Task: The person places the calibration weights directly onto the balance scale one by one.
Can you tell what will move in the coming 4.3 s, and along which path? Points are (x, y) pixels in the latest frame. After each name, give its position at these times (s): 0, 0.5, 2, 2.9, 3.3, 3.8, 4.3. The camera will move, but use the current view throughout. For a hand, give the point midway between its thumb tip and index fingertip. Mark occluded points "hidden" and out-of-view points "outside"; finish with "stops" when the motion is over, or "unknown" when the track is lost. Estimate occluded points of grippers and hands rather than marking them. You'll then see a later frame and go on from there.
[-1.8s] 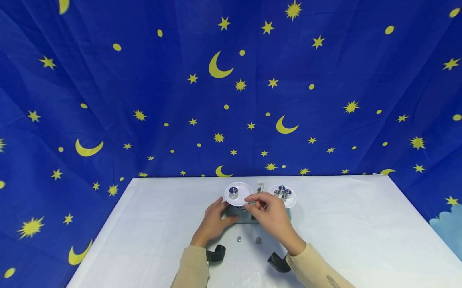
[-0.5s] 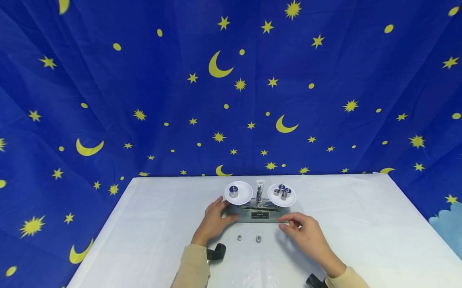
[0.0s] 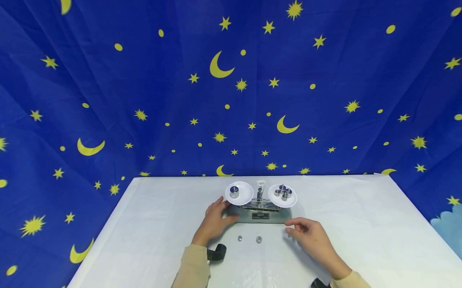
tiny silver calibration weight: (288, 236) (288, 236) (289, 234) (288, 229) (286, 225) (281, 220) (273, 214)
right hand: (284, 228) (285, 230) (287, 232) (287, 229) (285, 225) (279, 220) (271, 216)

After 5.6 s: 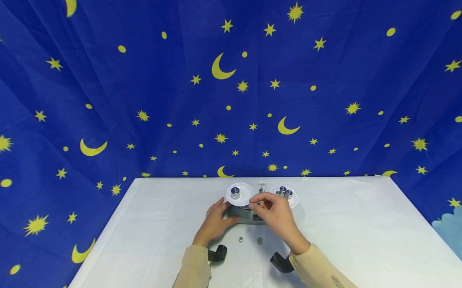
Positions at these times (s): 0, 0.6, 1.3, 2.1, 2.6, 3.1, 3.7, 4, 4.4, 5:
tiny silver calibration weight: (250, 203) (242, 200) stops
right hand: (248, 205) (240, 202) (237, 199) (237, 199) (237, 198) (241, 198) (247, 208) (249, 214) (253, 222) (257, 232)

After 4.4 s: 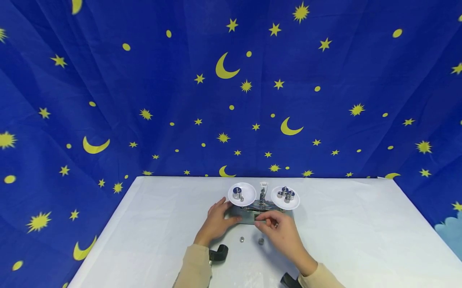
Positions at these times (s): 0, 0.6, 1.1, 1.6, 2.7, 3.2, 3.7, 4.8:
right hand: (255, 223) (259, 233) (259, 236) (259, 237) (259, 241) stops

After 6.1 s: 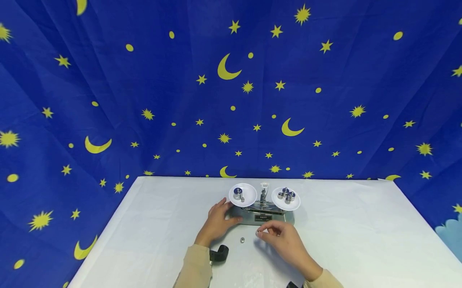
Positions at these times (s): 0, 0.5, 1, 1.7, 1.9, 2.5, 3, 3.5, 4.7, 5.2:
medium-small silver calibration weight: (257, 234) (254, 228) (251, 221) (248, 212) (248, 208) (248, 203) (248, 199) stops
right hand: (256, 234) (253, 229) (249, 223) (247, 214) (247, 210) (248, 203) (247, 200) stops

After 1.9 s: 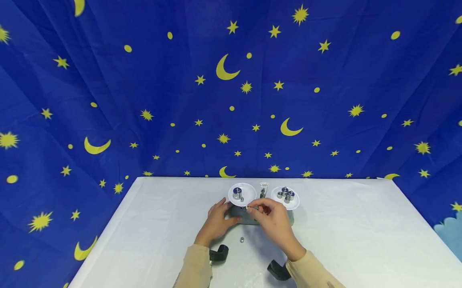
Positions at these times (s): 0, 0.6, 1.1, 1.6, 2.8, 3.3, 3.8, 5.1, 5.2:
medium-small silver calibration weight: (248, 208) (247, 202) (247, 199) stops
right hand: (246, 210) (247, 203) (246, 199) (245, 198) (244, 196) (246, 199) (247, 206) (244, 231) (243, 232)

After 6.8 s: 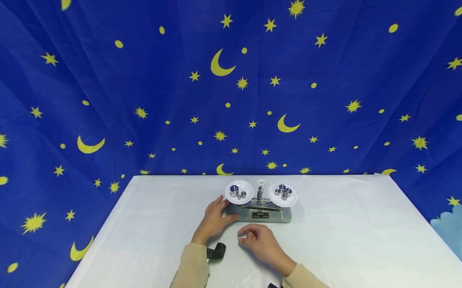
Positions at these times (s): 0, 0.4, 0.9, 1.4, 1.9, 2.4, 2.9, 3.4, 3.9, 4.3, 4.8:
small silver calibration weight: (240, 238) (239, 237) (240, 238) (240, 238) (239, 238) (238, 235) (238, 230) (238, 223) (237, 216) (237, 212) (237, 207)
right hand: (237, 239) (237, 239) (238, 239) (238, 239) (237, 239) (237, 237) (236, 230) (236, 224) (237, 218) (237, 214) (236, 209)

